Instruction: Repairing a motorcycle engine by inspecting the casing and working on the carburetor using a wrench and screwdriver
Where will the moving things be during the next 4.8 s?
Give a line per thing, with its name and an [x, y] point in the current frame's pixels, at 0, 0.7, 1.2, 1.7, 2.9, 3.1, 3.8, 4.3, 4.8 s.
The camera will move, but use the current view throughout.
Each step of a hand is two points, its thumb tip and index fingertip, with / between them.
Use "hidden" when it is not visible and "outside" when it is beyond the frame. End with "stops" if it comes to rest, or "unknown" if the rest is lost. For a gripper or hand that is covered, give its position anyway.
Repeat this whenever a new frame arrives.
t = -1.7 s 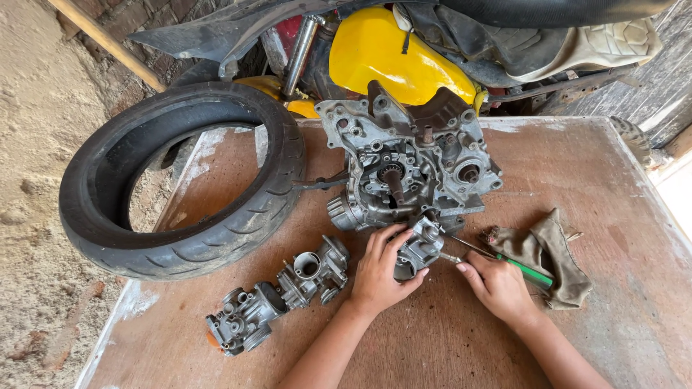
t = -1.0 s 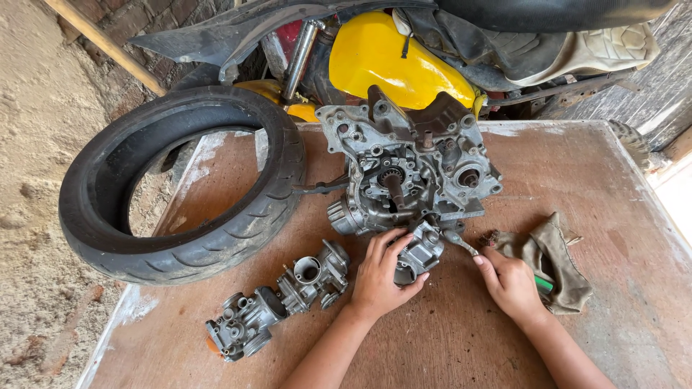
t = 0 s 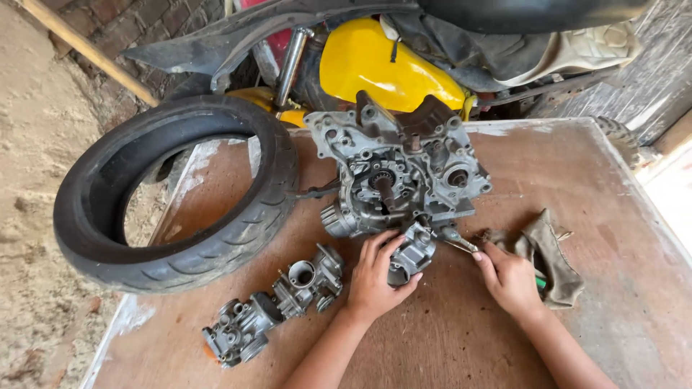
small metal-handled brush: [468, 247] [451, 257] [466, 246] [453, 255] [452, 263] [460, 253] [456, 254] [461, 251] [455, 254]
right hand: [478, 258]/[481, 250] [463, 262]/[470, 268] [477, 254]/[480, 255] [464, 265]/[473, 267] [462, 270]/[469, 270] [471, 264]/[478, 269] [468, 267]/[474, 270] [471, 263]/[476, 263] [464, 267]/[467, 262]

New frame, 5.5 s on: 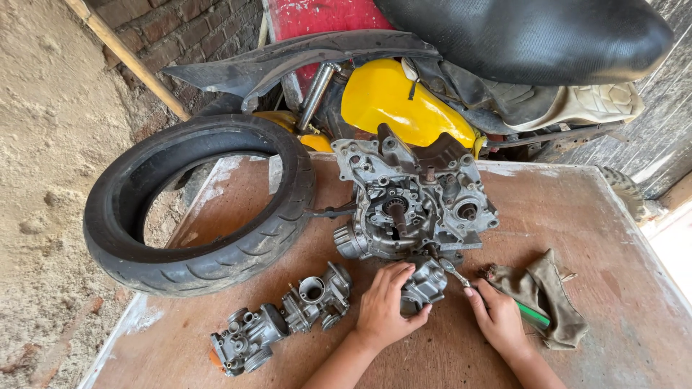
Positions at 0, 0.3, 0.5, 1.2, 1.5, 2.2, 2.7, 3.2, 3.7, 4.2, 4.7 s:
small silver carburetor: [424, 285] [438, 295] [439, 296] [427, 295] [409, 284] [412, 280] stops
small metal-handled brush: [462, 280] [467, 278] [467, 278] [460, 284] [439, 267] [447, 278] [457, 277] [456, 278] [454, 283] [447, 287] [453, 280]
left hand: [430, 303]/[412, 264] [442, 319]/[426, 267] [445, 324]/[429, 269] [444, 321]/[416, 266] [431, 300]/[394, 260] [430, 294]/[395, 255] [428, 297]/[397, 257] [429, 298]/[399, 257] [428, 300]/[403, 260] stops
right hand: [470, 293]/[471, 291] [473, 292]/[477, 299] [473, 291]/[474, 296] [464, 297]/[454, 282] [449, 280]/[446, 270] [463, 272]/[467, 277] [476, 272]/[479, 277] [474, 274]/[476, 273] [470, 277]/[471, 278] [463, 281]/[465, 284] [470, 276]/[473, 279]

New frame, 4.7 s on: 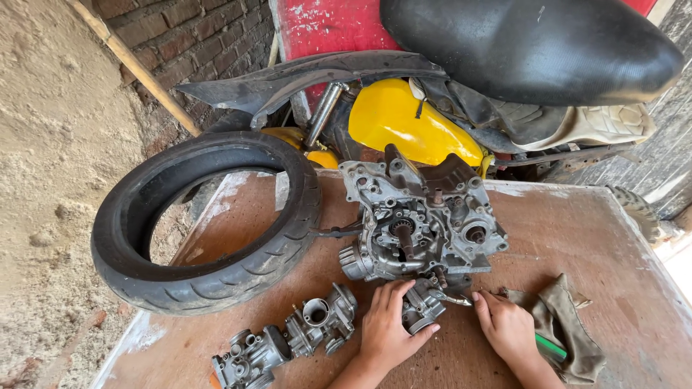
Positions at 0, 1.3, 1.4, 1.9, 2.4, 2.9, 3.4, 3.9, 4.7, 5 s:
small metal-handled brush: [461, 301] [462, 296] [452, 303] [447, 304] [453, 304] [446, 315] [467, 306] [458, 309] [470, 301] [454, 313]
right hand: [478, 298]/[481, 300] [481, 292]/[490, 305] [469, 298]/[474, 304] [465, 301]/[470, 307] [470, 300]/[474, 305] [463, 307]/[469, 315] [487, 302]/[486, 300] [477, 303]/[478, 303] [489, 298]/[495, 305] [472, 309]/[474, 311]

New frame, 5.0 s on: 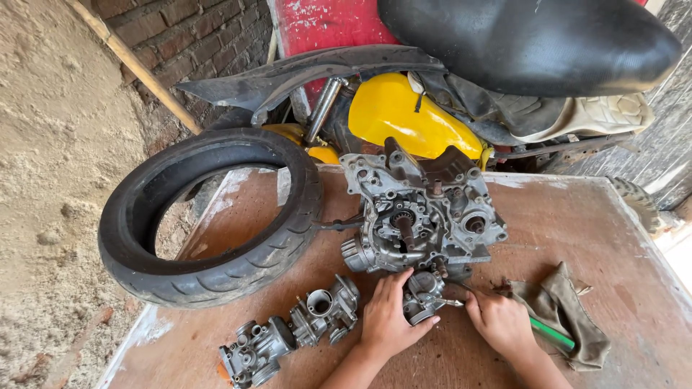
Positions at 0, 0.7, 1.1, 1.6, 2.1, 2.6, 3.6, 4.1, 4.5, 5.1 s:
small metal-handled brush: [454, 303] [468, 293] [460, 298] [457, 297] [460, 295] [461, 292] [456, 314] [451, 327] [457, 342] [478, 344]
left hand: [435, 316]/[408, 269] [437, 314]/[408, 268] [437, 315]/[410, 268] [435, 313]/[408, 268] [436, 313]/[409, 267] [440, 313]/[409, 268] [414, 286]/[407, 271] stops
right hand: [472, 298]/[474, 300] [487, 291]/[489, 292] [478, 293]/[479, 294] [474, 292]/[479, 297] [478, 289]/[489, 305] [480, 289]/[481, 290] [471, 327]/[475, 319] [470, 339]/[482, 335] [476, 350]/[485, 362] [500, 353]/[505, 361]

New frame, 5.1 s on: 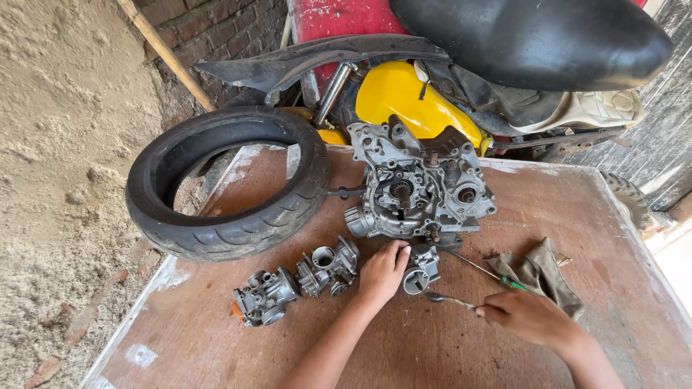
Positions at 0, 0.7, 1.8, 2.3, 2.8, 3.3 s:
small metal-handled brush: [463, 304] [471, 293] [465, 284] [449, 285] [448, 282] [439, 261]
left hand: [406, 249]/[402, 245] [418, 261]/[398, 243] [409, 269]/[412, 238] [413, 281]/[391, 234] [407, 279]/[397, 247] [416, 275]/[396, 249]
right hand: [481, 310]/[486, 319] [482, 307]/[485, 309] [478, 309]/[472, 283] [459, 317]/[457, 276] [464, 325]/[453, 283] [460, 297]/[449, 260]

